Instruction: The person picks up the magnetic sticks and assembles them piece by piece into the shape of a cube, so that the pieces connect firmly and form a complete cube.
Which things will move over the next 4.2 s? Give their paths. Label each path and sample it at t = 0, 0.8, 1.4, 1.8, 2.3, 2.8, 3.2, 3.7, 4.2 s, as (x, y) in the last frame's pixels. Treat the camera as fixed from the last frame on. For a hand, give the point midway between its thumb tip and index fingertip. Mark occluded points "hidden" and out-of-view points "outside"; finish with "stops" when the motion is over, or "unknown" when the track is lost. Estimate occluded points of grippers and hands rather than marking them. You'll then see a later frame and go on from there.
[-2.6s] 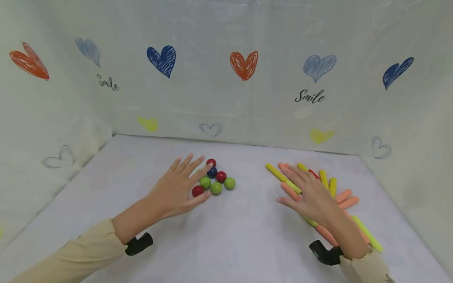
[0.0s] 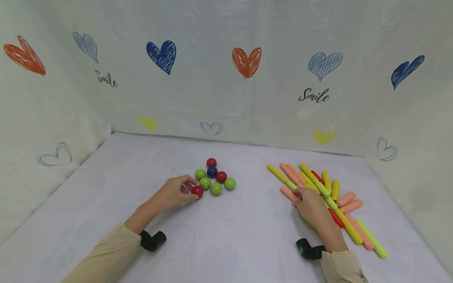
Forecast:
red magnetic ball: (197, 191) (201, 194) (215, 209) (217, 213) stops
peach magnetic stick: (292, 197) (292, 197) (292, 197) (291, 196) (290, 196) (276, 196) (252, 207) (241, 217) (239, 219)
left hand: (194, 193) (198, 197) (212, 212) (215, 217) (214, 216) (215, 216) (215, 215) (216, 217) (219, 221)
right hand: (292, 200) (292, 200) (292, 200) (292, 200) (292, 200) (276, 199) (251, 212) (240, 222) (238, 224)

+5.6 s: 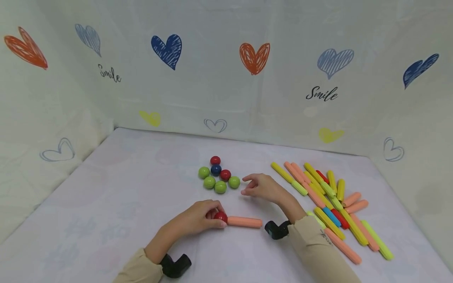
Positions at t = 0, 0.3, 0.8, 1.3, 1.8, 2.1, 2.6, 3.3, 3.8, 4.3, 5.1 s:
green magnetic ball: (234, 182) (234, 182) (234, 181) (237, 184) (247, 193) (257, 201) (267, 215) (269, 223) stops
right hand: (240, 188) (236, 182) (232, 182) (234, 185) (245, 194) (255, 203) (265, 217) (266, 226) (267, 225) (268, 225) (285, 213)

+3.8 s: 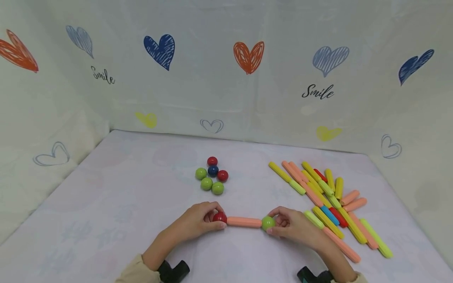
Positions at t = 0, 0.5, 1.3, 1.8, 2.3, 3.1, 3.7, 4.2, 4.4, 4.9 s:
yellow magnetic stick: (328, 222) (328, 222) (328, 222) (328, 222) (328, 222) (328, 223) (315, 204) (289, 202) (283, 204) (275, 205)
right hand: (265, 226) (266, 225) (283, 213) (317, 207) (324, 218) (323, 221) (312, 200) (286, 202) (279, 204) (271, 208)

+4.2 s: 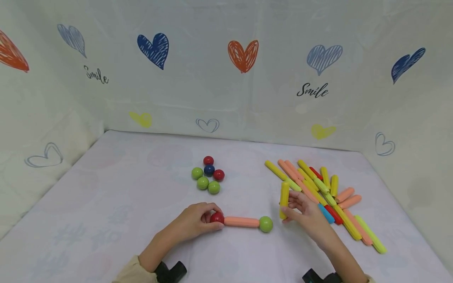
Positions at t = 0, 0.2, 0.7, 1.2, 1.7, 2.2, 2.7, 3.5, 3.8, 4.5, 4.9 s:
red magnetic ball: (217, 219) (217, 219) (217, 220) (215, 221) (213, 225) (213, 226) (213, 227) (213, 227) (213, 227) (213, 227) (214, 231)
yellow magnetic stick: (285, 200) (278, 202) (270, 203) (266, 201) (262, 204) stops
green magnetic ball: (214, 188) (214, 188) (214, 188) (214, 188) (214, 188) (214, 188) (214, 188) (215, 185) (218, 183) (248, 178) (251, 184)
left hand: (220, 224) (220, 224) (220, 225) (218, 227) (216, 230) (216, 224) (208, 189) (213, 189) (217, 186) (246, 178) (250, 185)
right hand: (282, 201) (275, 203) (267, 207) (262, 207) (259, 209) stops

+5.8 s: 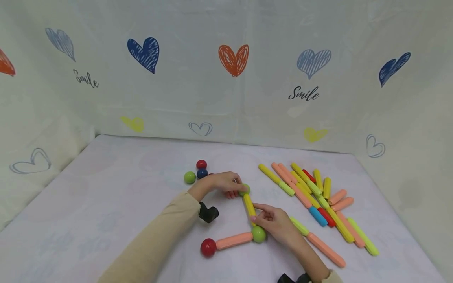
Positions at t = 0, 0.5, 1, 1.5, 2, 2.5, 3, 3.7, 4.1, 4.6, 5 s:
red magnetic ball: (208, 248) (208, 246) (207, 235) stops
peach magnetic stick: (326, 250) (326, 250) (326, 250) (326, 250) (326, 250) (324, 246) (322, 238) (288, 196) (249, 178) (229, 181) (231, 186)
left hand: (242, 191) (219, 234) (210, 239) (211, 236) stops
right hand: (250, 213) (250, 213) (252, 213) (261, 217) (309, 229) (307, 236) (310, 229) (279, 185) (238, 172) (218, 180) (221, 185)

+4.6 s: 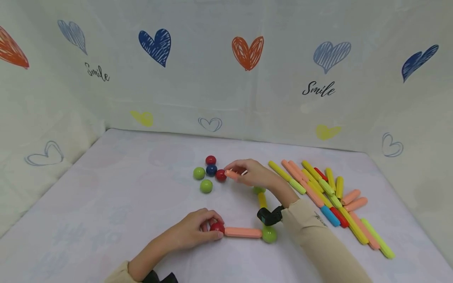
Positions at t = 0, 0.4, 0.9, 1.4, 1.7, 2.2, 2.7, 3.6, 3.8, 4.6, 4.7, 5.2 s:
yellow magnetic stick: (263, 204) (263, 204) (268, 211) (270, 215) stops
green magnetic ball: (259, 189) (259, 189) (265, 194) (267, 195) (267, 195) (267, 195) (267, 195) (267, 195) (267, 195) (267, 195) (267, 195) hidden
peach magnetic stick: (240, 178) (242, 183) (246, 187) (247, 189) stops
red magnetic ball: (221, 175) (221, 175) (221, 175) (221, 175) (221, 175) (221, 175) (221, 175) (223, 174) (224, 178) (225, 188) stops
left hand: (221, 233) (221, 233) (223, 236) (223, 234) (216, 219) (215, 177) (220, 176) (220, 177) (220, 181) (222, 191) stops
right hand: (228, 177) (231, 182) (236, 188) (238, 191) (237, 191) (238, 191) (238, 191) (237, 191) (238, 191) (236, 193) stops

